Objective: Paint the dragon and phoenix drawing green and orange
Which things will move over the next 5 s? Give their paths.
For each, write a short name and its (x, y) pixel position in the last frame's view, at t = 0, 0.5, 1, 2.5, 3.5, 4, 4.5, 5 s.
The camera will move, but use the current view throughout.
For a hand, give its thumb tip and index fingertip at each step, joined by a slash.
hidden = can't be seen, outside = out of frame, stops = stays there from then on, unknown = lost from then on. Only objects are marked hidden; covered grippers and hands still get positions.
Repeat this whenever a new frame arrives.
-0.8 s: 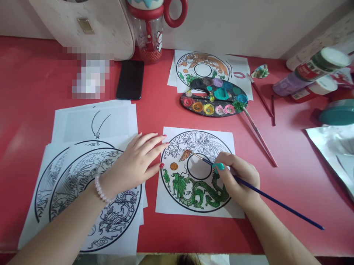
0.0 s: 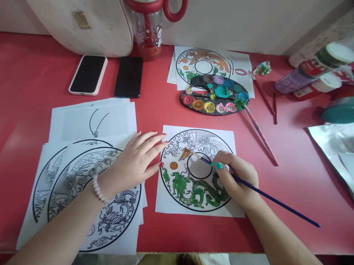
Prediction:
blue-handled paintbrush: (253, 188) (253, 188) (258, 189) (262, 188) (265, 191) (268, 193) (268, 196) (268, 197)
right hand: (215, 162)/(216, 169) (215, 163)/(217, 170) (218, 162)/(220, 171) (222, 158)/(223, 169) (221, 162)/(223, 171) (222, 163)/(225, 172) (223, 164)/(227, 175) (224, 167)/(227, 178)

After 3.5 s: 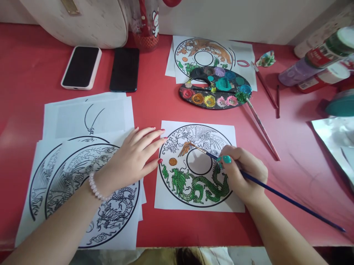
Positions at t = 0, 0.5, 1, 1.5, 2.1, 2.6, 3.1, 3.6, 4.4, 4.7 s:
right hand: (222, 157)/(223, 166) (223, 158)/(225, 168) (223, 160)/(227, 171) (225, 162)/(228, 173) (225, 161)/(229, 172) (224, 160)/(229, 170) (227, 161)/(230, 173) (227, 160)/(232, 171) (221, 159)/(225, 168) (229, 156)/(231, 168)

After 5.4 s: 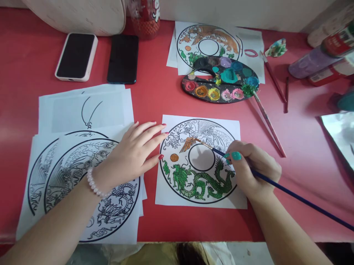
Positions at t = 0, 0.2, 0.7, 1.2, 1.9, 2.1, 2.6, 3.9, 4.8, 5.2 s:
blue-handled paintbrush: (275, 184) (275, 182) (276, 184) (268, 181) (265, 183) (270, 185) (272, 184) (268, 176) (287, 179) (285, 176)
right hand: (231, 154)/(232, 165) (234, 153)/(236, 165) (229, 152)/(229, 162) (224, 152)/(224, 160) (219, 153)/(220, 159) (221, 153)/(223, 161) (225, 153)/(226, 161) (227, 147)/(226, 157) (237, 145)/(237, 158) (238, 144)/(237, 158)

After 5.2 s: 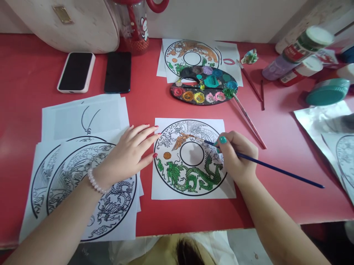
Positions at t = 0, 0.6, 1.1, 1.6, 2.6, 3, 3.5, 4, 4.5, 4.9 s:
left hand: (156, 153)/(160, 136) (156, 153)/(161, 136) (156, 153)/(162, 136) (155, 153)/(162, 136) (156, 154)/(162, 136) (155, 154)/(162, 137) (155, 156)/(168, 150) stops
right hand: (220, 138)/(220, 150) (222, 138)/(222, 149) (222, 139)/(221, 150) (221, 140)/(222, 152) (223, 138)/(223, 149) (224, 138)/(226, 150) (225, 140)/(230, 152) (227, 142)/(228, 158) stops

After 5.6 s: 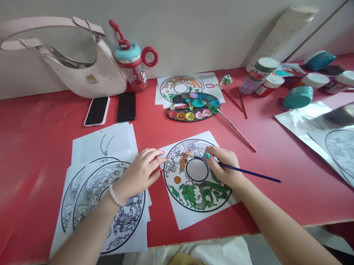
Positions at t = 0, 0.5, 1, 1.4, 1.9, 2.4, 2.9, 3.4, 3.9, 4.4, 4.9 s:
blue-handled paintbrush: (232, 168) (229, 167) (227, 167) (238, 167) (228, 168) (235, 167) (236, 166) (241, 165) (244, 163) stops
right hand: (206, 153)/(210, 164) (204, 153)/(209, 163) (202, 153)/(209, 163) (209, 151)/(214, 163) (202, 154)/(206, 164) (206, 153)/(210, 164) (209, 152)/(213, 163) (212, 149)/(215, 161) (214, 147)/(217, 159) stops

